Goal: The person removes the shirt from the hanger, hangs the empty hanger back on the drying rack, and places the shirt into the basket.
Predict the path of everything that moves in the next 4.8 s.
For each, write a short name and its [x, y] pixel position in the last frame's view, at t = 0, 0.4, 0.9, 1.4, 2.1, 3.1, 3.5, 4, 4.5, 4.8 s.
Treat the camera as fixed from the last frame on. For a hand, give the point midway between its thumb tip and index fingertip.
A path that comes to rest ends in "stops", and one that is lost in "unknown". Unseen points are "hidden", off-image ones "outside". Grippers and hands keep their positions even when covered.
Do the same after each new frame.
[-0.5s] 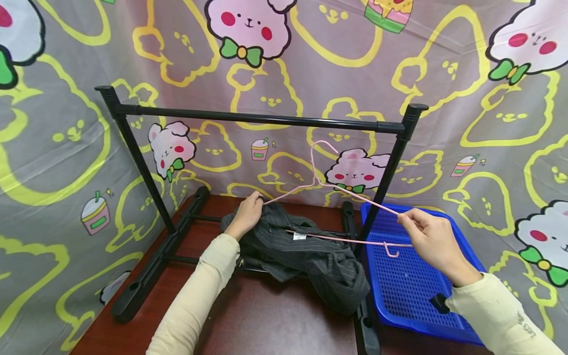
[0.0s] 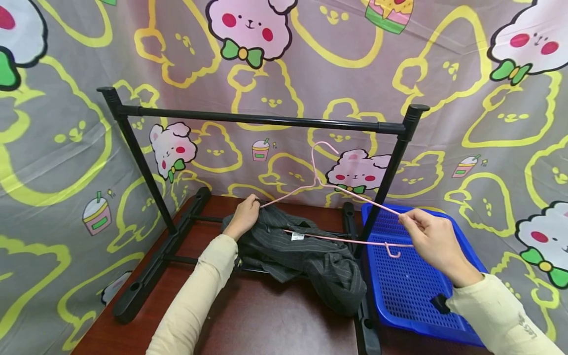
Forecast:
pink wire hanger: [325, 211] [325, 211] [326, 212] [328, 212] [332, 213] [342, 211] [342, 209] [339, 196] [330, 202] [325, 203]
left hand: [255, 204] [252, 205] [251, 205] [249, 208] [248, 207] [246, 197] [248, 204] [256, 215] [259, 219] [256, 207]
right hand: [402, 220] [403, 221] [404, 221] [408, 222] [414, 223] [428, 224] [428, 225] [421, 223] [405, 222] [400, 222]

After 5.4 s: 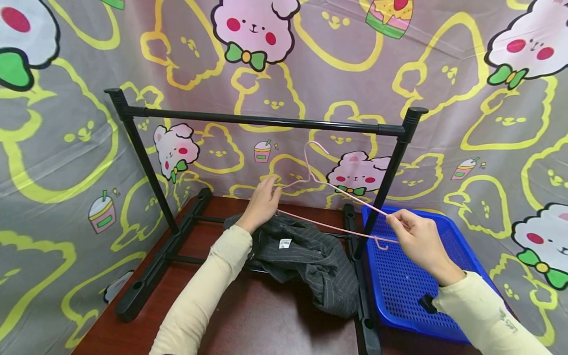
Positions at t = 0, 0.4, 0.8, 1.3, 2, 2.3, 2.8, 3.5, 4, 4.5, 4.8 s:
pink wire hanger: [317, 201] [314, 201] [309, 199] [306, 195] [299, 184] [298, 181] [296, 178] [292, 179] [290, 176] stops
left hand: [280, 182] [292, 177] [293, 181] [289, 176] [284, 164] [282, 160] [280, 155] [277, 156] [277, 150] stops
right hand: [388, 220] [384, 220] [380, 218] [373, 213] [364, 202] [363, 199] [362, 198] [353, 206] [349, 202] [346, 205] [343, 209]

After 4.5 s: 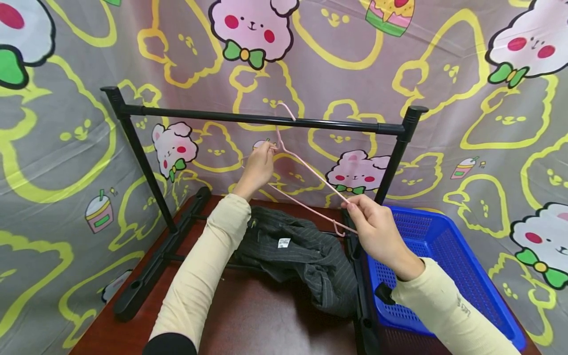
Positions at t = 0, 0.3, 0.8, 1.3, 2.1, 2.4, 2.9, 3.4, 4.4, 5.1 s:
pink wire hanger: [288, 175] [286, 176] [283, 181] [279, 184] [279, 186] [279, 187] stops
left hand: [274, 148] [272, 150] [265, 154] [262, 154] [261, 152] [257, 152] [243, 161] [241, 187] [267, 227] [279, 246]
right hand: [345, 205] [342, 209] [333, 215] [325, 224] [326, 236] [329, 236] [339, 231] [344, 251] [323, 277] [321, 271]

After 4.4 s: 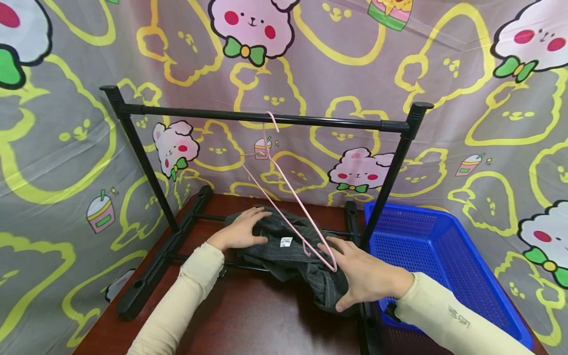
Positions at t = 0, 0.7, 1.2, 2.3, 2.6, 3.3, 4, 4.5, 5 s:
dark gray pinstriped shirt: [294, 255] [293, 255] [292, 255] [293, 254] [294, 254] [300, 253] [304, 250] [305, 250] [309, 253]
left hand: [269, 226] [281, 245] [278, 246] [286, 246] [287, 250] [273, 249] [274, 231] [279, 231] [280, 245]
right hand: [325, 277] [323, 270] [318, 279] [330, 276] [329, 269] [338, 235] [338, 248] [355, 245] [362, 239]

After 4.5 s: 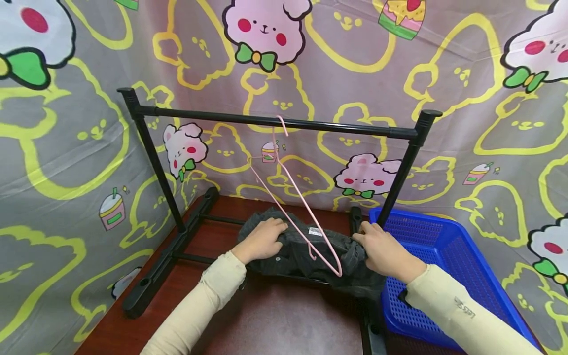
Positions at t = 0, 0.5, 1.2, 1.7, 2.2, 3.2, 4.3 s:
dark gray pinstriped shirt: [311, 253] [316, 256] [324, 253] [343, 250] [360, 253] [364, 264] [360, 268]
left hand: [285, 234] [286, 248] [288, 243] [304, 242] [319, 249] [333, 252] [345, 253]
right hand: [361, 250] [368, 244] [376, 236] [401, 230] [421, 232] unknown

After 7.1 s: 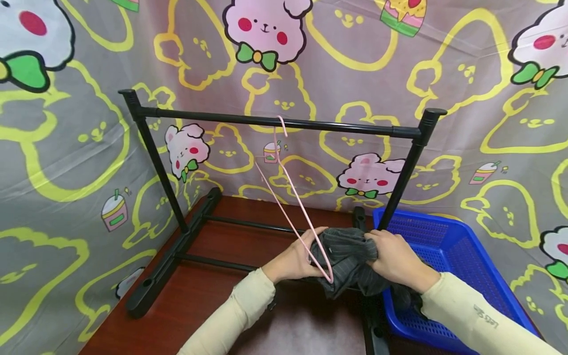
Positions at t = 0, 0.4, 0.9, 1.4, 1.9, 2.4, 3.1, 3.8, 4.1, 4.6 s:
dark gray pinstriped shirt: [355, 264] [357, 261] [357, 266] [361, 267] [365, 262] [368, 256] [367, 255] [375, 258] [384, 258] [409, 260]
left hand: [327, 251] [328, 248] [345, 247] [349, 248] [349, 245] [342, 247] [346, 245] [351, 244] [347, 242] [348, 254]
right hand: [364, 252] [359, 243] [351, 253] [351, 257] [362, 251] [373, 241] [361, 244] [374, 244] [390, 242] [428, 235]

